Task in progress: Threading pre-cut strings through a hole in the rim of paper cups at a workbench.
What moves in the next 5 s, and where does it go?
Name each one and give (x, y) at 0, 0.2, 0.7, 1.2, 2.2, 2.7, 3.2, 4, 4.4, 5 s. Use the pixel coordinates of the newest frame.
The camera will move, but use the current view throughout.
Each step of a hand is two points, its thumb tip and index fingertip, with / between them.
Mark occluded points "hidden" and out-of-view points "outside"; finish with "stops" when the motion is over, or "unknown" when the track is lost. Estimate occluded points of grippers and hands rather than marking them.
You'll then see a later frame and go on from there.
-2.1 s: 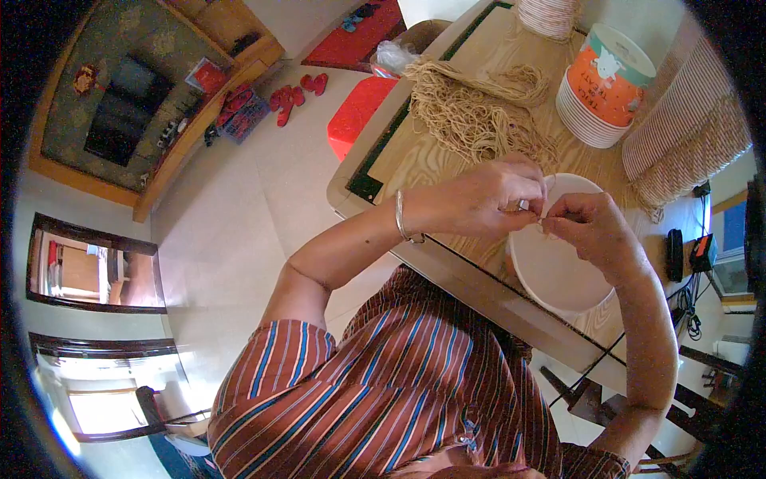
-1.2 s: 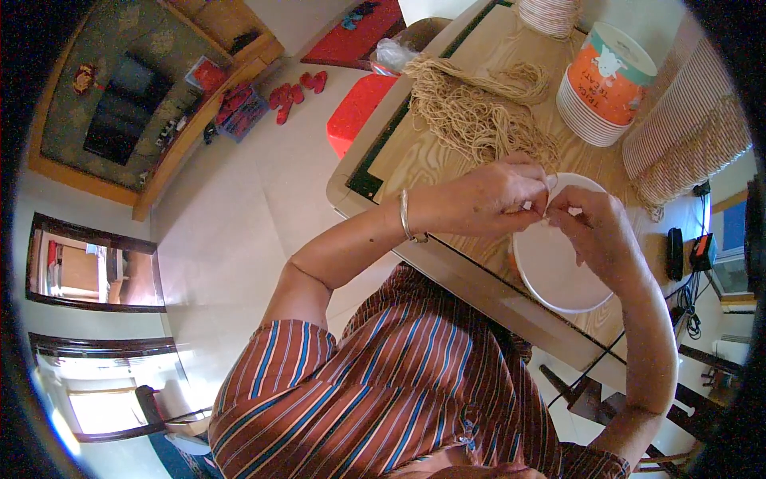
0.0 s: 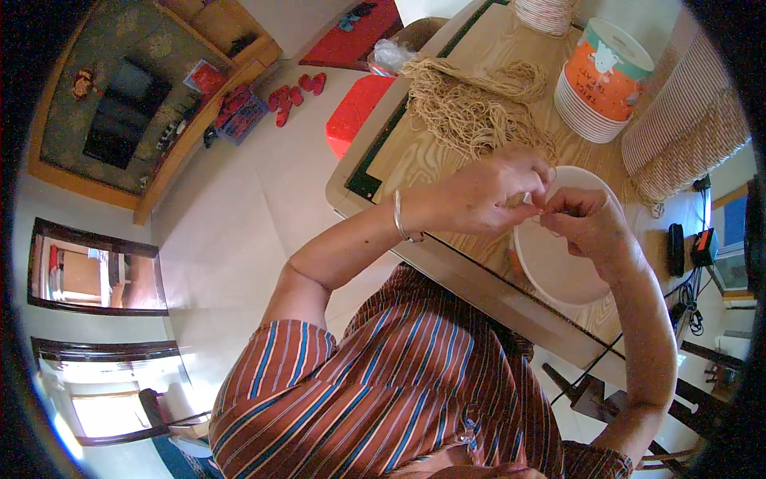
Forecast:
short beige string: (541, 212) (537, 216) (537, 214) (535, 212) (541, 222) (540, 222) (535, 223) stops
left hand: (533, 221)/(535, 209) (528, 212)/(532, 197) (526, 212)/(526, 200) (527, 211)/(529, 200) (534, 234)/(527, 213) (525, 225)/(526, 212) (521, 227)/(519, 216) (520, 225)/(518, 214) (517, 222)/(515, 211) (520, 216)/(524, 208)

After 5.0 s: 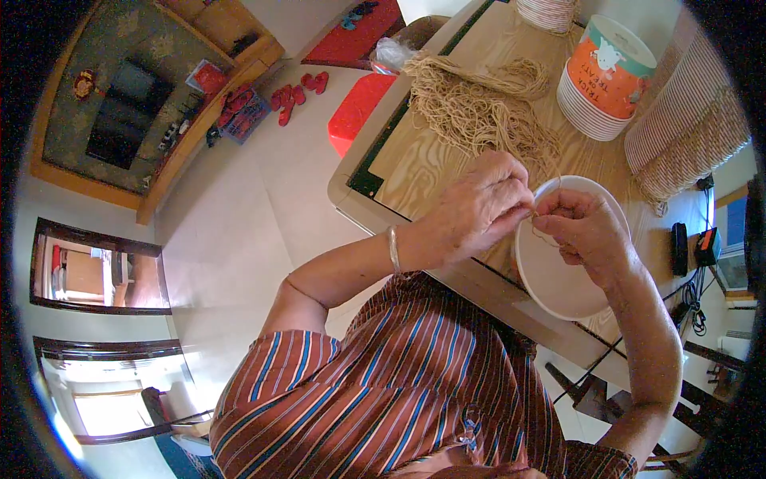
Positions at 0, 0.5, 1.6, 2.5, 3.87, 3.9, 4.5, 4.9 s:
right hand: (537, 217)/(538, 221) (537, 214)/(537, 220) (538, 213)/(543, 214) (544, 208)/(548, 209) (548, 203)/(546, 214) (549, 202)/(547, 214) (551, 205)/(549, 211) (544, 212)/(543, 215)

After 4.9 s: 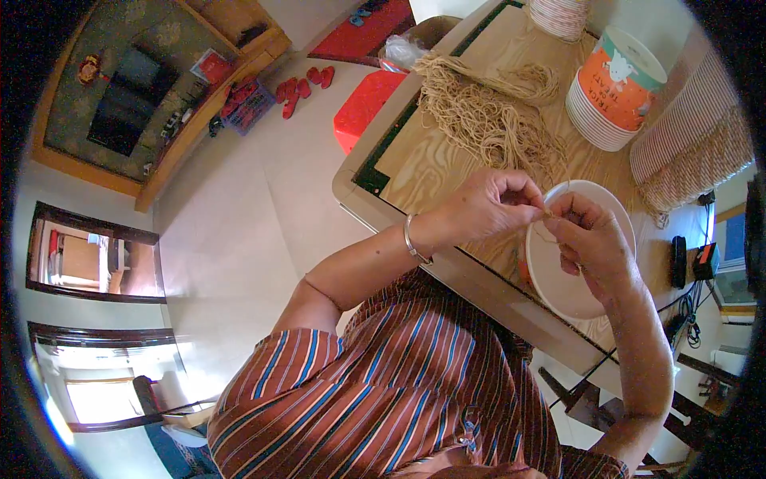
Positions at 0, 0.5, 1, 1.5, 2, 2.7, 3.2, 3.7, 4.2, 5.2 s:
short beige string: (545, 218) (542, 220) (549, 217) (546, 219) (546, 228) (544, 233) (549, 235) (551, 232) stops
right hand: (550, 218)/(549, 221) (552, 219)/(544, 222) (561, 217)/(564, 200) (559, 223)/(557, 212) (556, 219)/(557, 217) (557, 228)/(552, 232) (558, 229)/(557, 222) (562, 225)/(561, 220) (578, 203)/(575, 216) (572, 206)/(571, 227)

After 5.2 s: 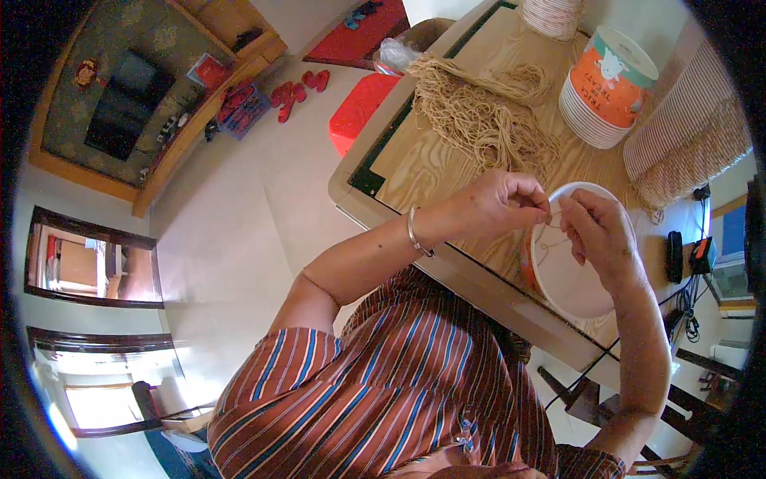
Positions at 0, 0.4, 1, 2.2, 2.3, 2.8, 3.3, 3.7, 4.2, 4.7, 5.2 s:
left hand: (540, 220)/(542, 217) (540, 218)/(543, 217) (540, 219)/(544, 215) (534, 212)/(533, 203) (534, 208)/(532, 197) (539, 218)/(539, 206) (539, 217)/(538, 208) (537, 215)/(538, 206) (538, 219)/(536, 208) (539, 218)/(536, 204) (538, 220)/(537, 211)
right hand: (566, 202)/(565, 223) (558, 219)/(561, 211) (563, 213)/(561, 216) (563, 207)/(570, 213) (562, 208)/(570, 214) (561, 208)/(565, 212) (560, 207)/(564, 212) (555, 218)/(560, 215) stops

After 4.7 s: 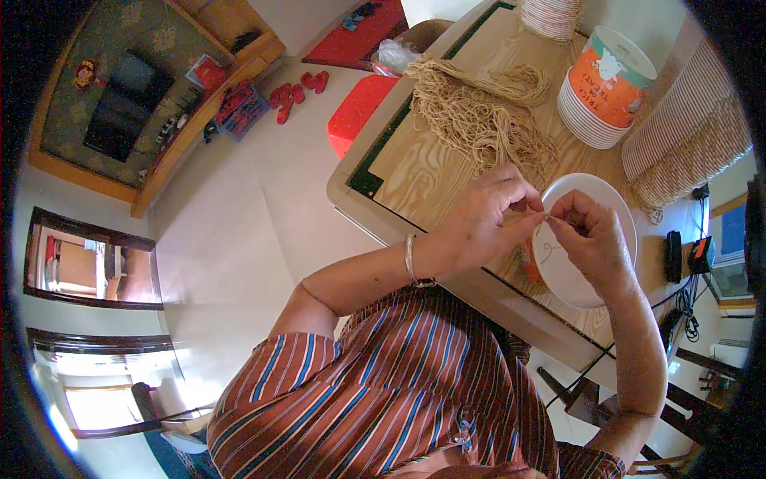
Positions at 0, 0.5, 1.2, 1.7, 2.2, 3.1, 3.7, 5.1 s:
right hand: (552, 223)/(553, 220) (551, 223)/(551, 220) (558, 221)/(561, 217) (553, 220)/(555, 218) (548, 222)/(549, 220) (549, 216)/(552, 217) (550, 220)/(554, 217) (564, 205)/(557, 215)

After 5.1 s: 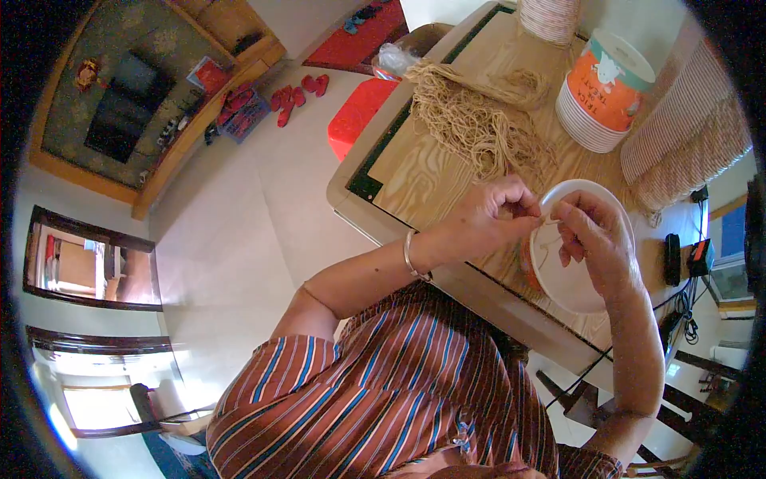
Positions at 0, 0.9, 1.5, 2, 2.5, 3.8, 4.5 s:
short beige string: (545, 229) (548, 229) (552, 224) (548, 224) (539, 224) (536, 224) (532, 210)
left hand: (535, 226)/(534, 219) (537, 226)/(534, 219) (537, 224)/(534, 217) (535, 222)/(534, 216) (530, 221)/(527, 214) (522, 232)/(519, 227) (515, 222)/(515, 214)
right hand: (561, 209)/(555, 218) (557, 217)/(554, 218) (568, 214)/(569, 188) (555, 219)/(549, 221) (554, 222)/(551, 222) (548, 210)/(557, 220) (547, 198)/(553, 220)

